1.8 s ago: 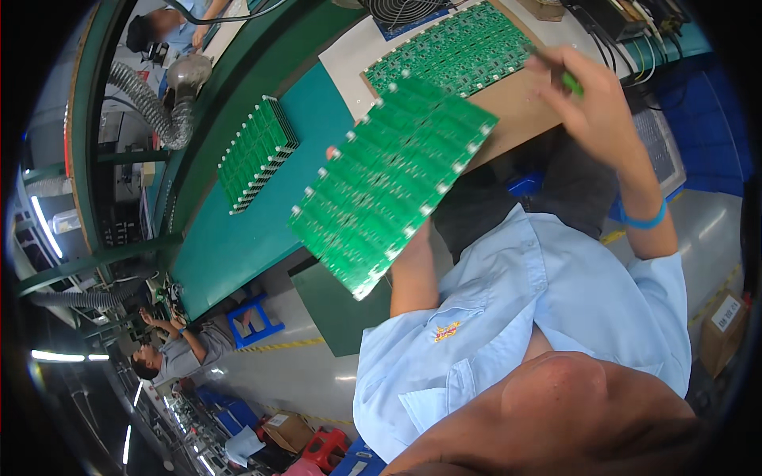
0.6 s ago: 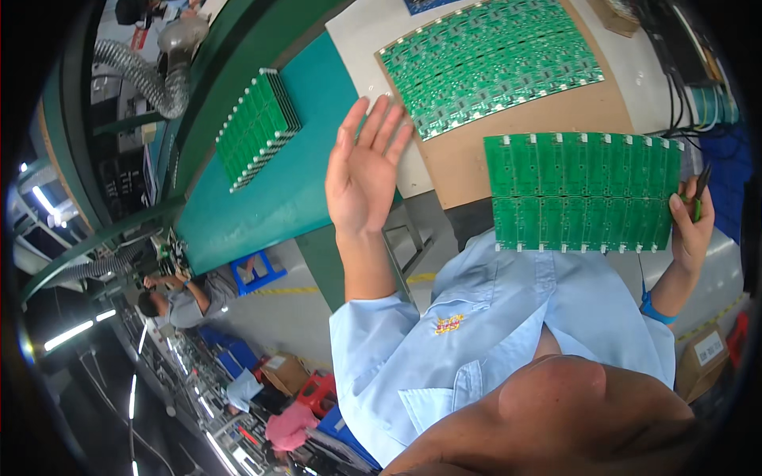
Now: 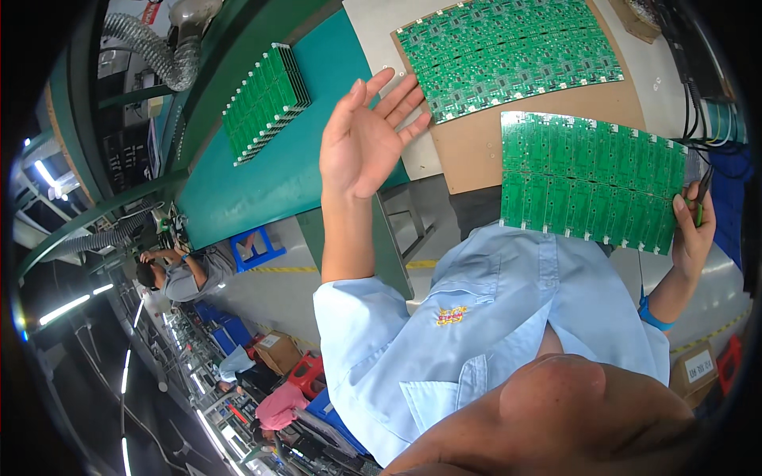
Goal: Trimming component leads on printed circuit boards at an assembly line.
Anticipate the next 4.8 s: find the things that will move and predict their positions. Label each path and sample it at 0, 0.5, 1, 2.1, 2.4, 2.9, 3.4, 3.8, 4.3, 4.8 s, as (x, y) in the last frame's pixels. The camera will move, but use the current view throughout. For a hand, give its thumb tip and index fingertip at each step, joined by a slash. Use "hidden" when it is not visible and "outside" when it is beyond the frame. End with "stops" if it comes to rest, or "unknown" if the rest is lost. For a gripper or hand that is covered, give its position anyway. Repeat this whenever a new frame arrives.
green circuit board panel, solder side up: (591, 182) (590, 178) (588, 175) (587, 171) (587, 170) (585, 170) (590, 167) (573, 125) (539, 107) (534, 104)
green circuit board panel, component side up: (507, 55) (504, 53) (509, 61) (478, 72) (360, 101) (256, 12) outside outside stops
green-handled cutting pliers: (700, 200) (700, 199) (698, 201) (697, 200) (700, 195) (701, 196) (708, 211) (691, 119) (651, 66) (640, 164)
left hand: (356, 86)/(396, 70) (416, 76)/(423, 56) (387, 80)/(401, 66) (343, 109)/(359, 91) (263, 167)/(269, 143) (208, 57)/(215, 50) outside outside (549, 104)/(559, 64) (561, 103)/(565, 61)
right hand: (676, 201)/(683, 191) (675, 200)/(683, 189) (675, 199)/(682, 189) (674, 195)/(682, 185) (677, 188)/(684, 179) (677, 190)/(684, 183) (684, 200)/(691, 192) (663, 118)/(664, 108) (628, 67)/(639, 65) (646, 173)/(646, 159)

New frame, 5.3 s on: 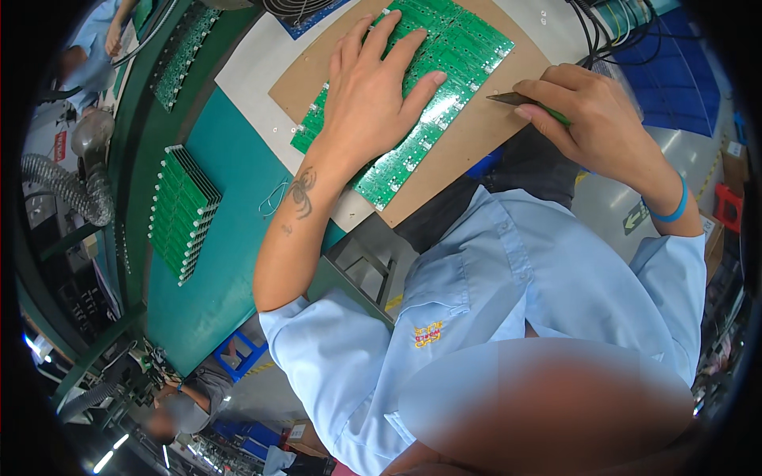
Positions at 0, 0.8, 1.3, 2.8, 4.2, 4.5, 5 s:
green circuit board panel, solder side up: (407, 95) (407, 95) (407, 95) (401, 75) (408, 76) (422, 69) (426, 71)
green-handled cutting pliers: (530, 105) (531, 97) (536, 82) (521, 31) (531, 33) (551, 31) (515, 103)
left hand: (436, 76)/(418, 35) (458, 107)/(466, 79) (458, 115)/(463, 68) (387, 110)/(400, 81) (412, 150)/(415, 112) (438, 148)/(437, 107) (446, 107)/(447, 70)
right hand: (535, 110)/(529, 89) (534, 100)/(528, 82) (533, 85)/(530, 66) (487, 53)/(495, 21) (511, 47)/(515, 22) (533, 44)/(534, 25) (528, 105)/(527, 92)

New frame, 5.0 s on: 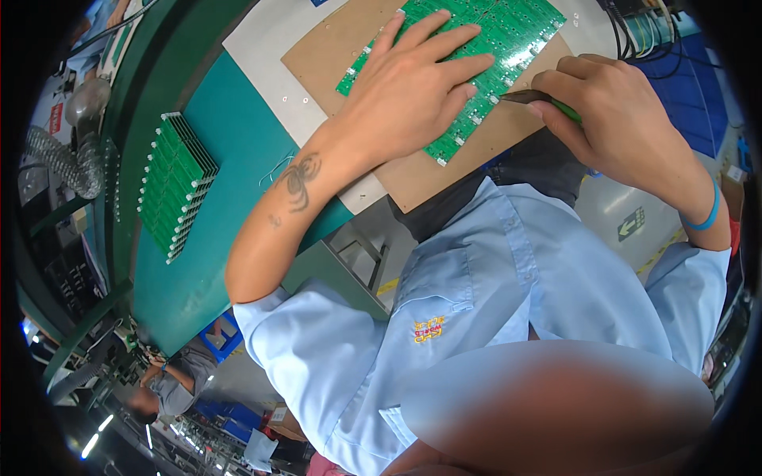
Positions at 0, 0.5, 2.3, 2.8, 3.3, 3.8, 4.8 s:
green-handled cutting pliers: (544, 101) (540, 98) (526, 96) (583, 48) (564, 102) (542, 58) (543, 91)
small white connector: hidden hidden hidden hidden (513, 100) (496, 86) hidden
left hand: (473, 94)/(476, 57) (480, 89)/(492, 57) (492, 100)/(510, 70) (489, 96)/(501, 66) (499, 109)/(511, 87) (486, 90)/(491, 89) (449, 67)/(450, 51)
right hand: (557, 105)/(557, 92) (550, 101)/(558, 93) (527, 94)/(545, 95) (653, 98)/(653, 98) (563, 120)/(572, 119) (502, 74)/(500, 63) (533, 98)/(516, 83)

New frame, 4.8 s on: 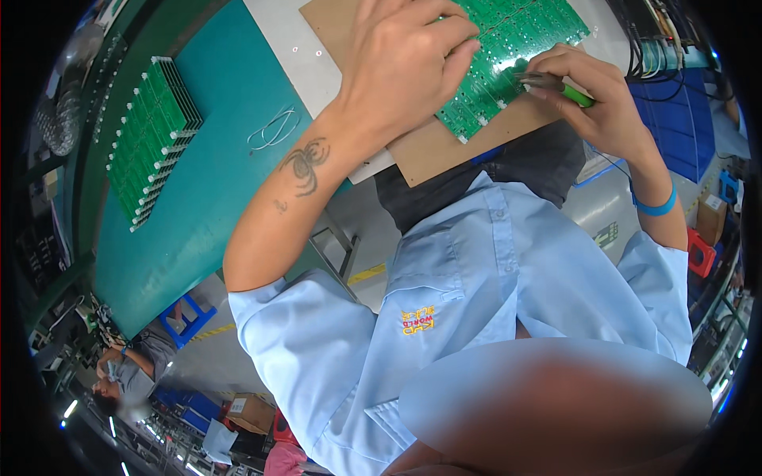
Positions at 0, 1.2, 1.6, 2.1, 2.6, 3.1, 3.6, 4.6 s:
green-handled cutting pliers: (560, 87) (548, 93) (551, 98) (551, 96) (554, 94) (552, 98) (552, 96) (524, 104)
left hand: (478, 47)/(479, 33) (458, 65)/(450, 56) (457, 73)/(448, 64) (451, 76)/(443, 67) (450, 78)/(444, 69) (446, 81)/(439, 71) (454, 71)/(449, 58) (453, 66)/(452, 44)
right hand: (547, 93)/(537, 75) (555, 98)/(539, 85) (560, 101)/(539, 87) (537, 99)/(528, 87) (547, 100)/(530, 85) (559, 102)/(541, 88) (551, 105)/(531, 88) (546, 100)/(537, 81)

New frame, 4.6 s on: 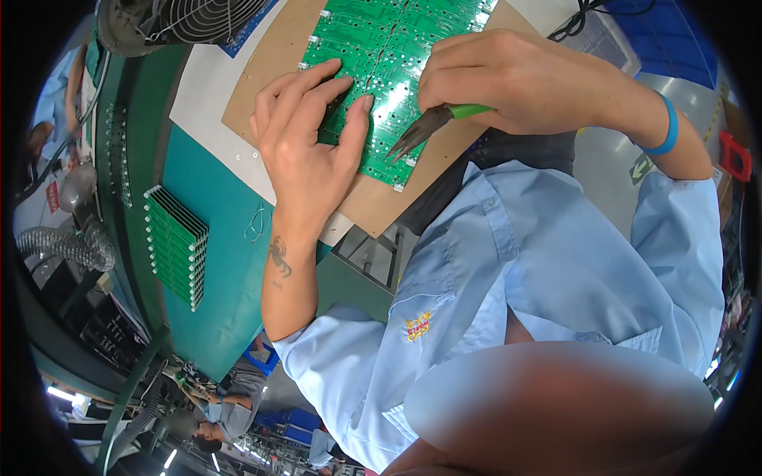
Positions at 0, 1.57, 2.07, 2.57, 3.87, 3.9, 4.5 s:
green-handled cutting pliers: (445, 114) (456, 108) (456, 109) (452, 118) (445, 107) (445, 104) outside
right hand: (473, 93)/(445, 86) (479, 105)/(444, 103) (461, 104)/(437, 102) (469, 104)/(440, 107) (469, 105)/(434, 103) (468, 104)/(433, 102) (437, 4)/outside

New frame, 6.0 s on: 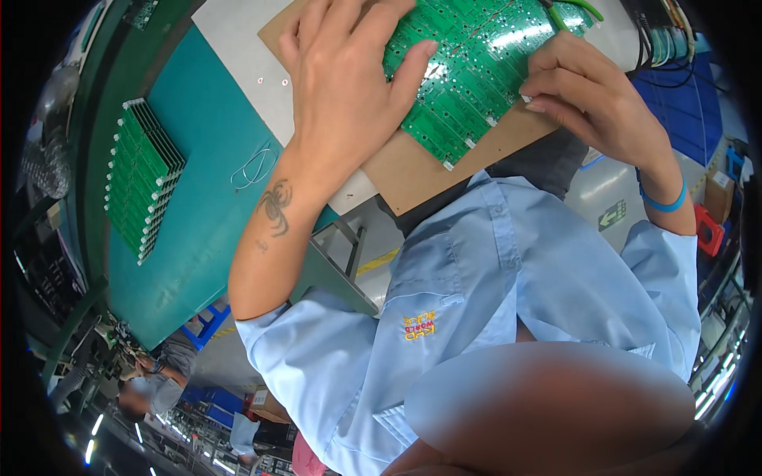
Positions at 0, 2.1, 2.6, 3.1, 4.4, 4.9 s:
right hand: (543, 104)/(540, 94) (543, 111)/(535, 98) (555, 123)/(550, 111) (545, 115)/(543, 105) (536, 111)/(541, 103) (539, 112)/(543, 102)

